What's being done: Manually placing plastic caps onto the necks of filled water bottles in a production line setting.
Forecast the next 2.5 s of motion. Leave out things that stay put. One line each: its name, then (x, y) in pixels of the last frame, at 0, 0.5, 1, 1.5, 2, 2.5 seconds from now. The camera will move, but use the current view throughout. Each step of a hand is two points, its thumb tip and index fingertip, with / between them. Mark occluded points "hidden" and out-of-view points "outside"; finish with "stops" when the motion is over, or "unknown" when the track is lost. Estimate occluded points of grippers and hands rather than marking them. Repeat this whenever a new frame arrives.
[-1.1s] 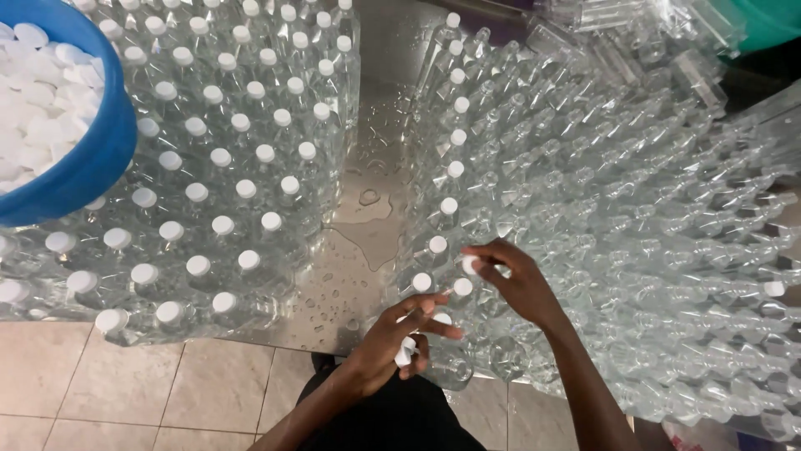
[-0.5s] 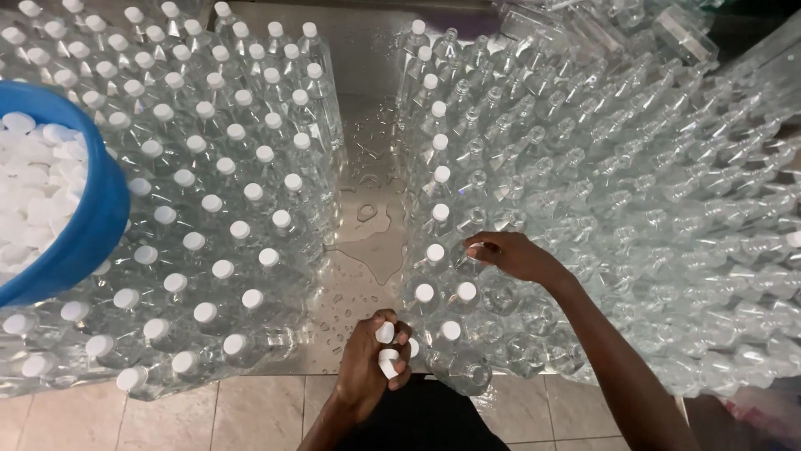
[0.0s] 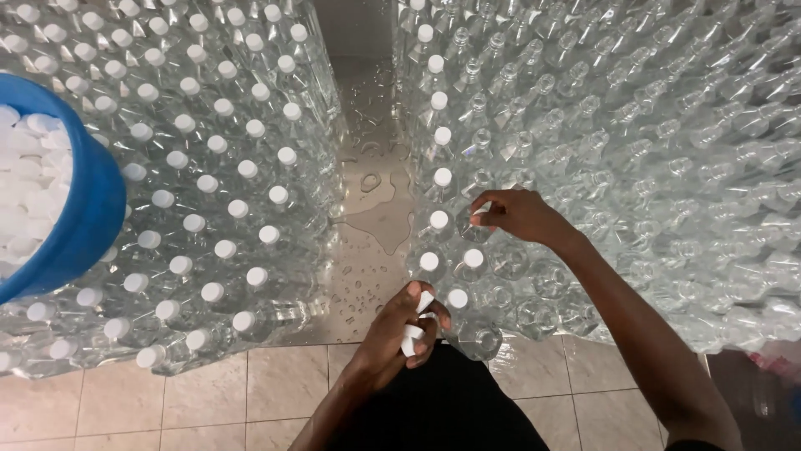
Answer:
white bottle cap: (424, 301) (454, 301) (483, 173) stops
white bottle cap: (413, 332) (428, 344) (386, 317) (388, 311) (394, 293) (470, 150)
white bottle cap: (408, 347) (390, 334) (375, 324) (377, 317) (379, 311) (381, 304)
left hand: (417, 285)/(434, 301) (449, 304)/(458, 305) (375, 307)/(377, 299) (373, 296)/(393, 291) (376, 284)/(403, 277) (362, 293)/(389, 290)
right hand: (472, 221)/(473, 208) (455, 315)/(439, 297) (473, 185)/(475, 174) (476, 178)/(480, 179) (433, 250)/(419, 234) (466, 162)/(459, 145)

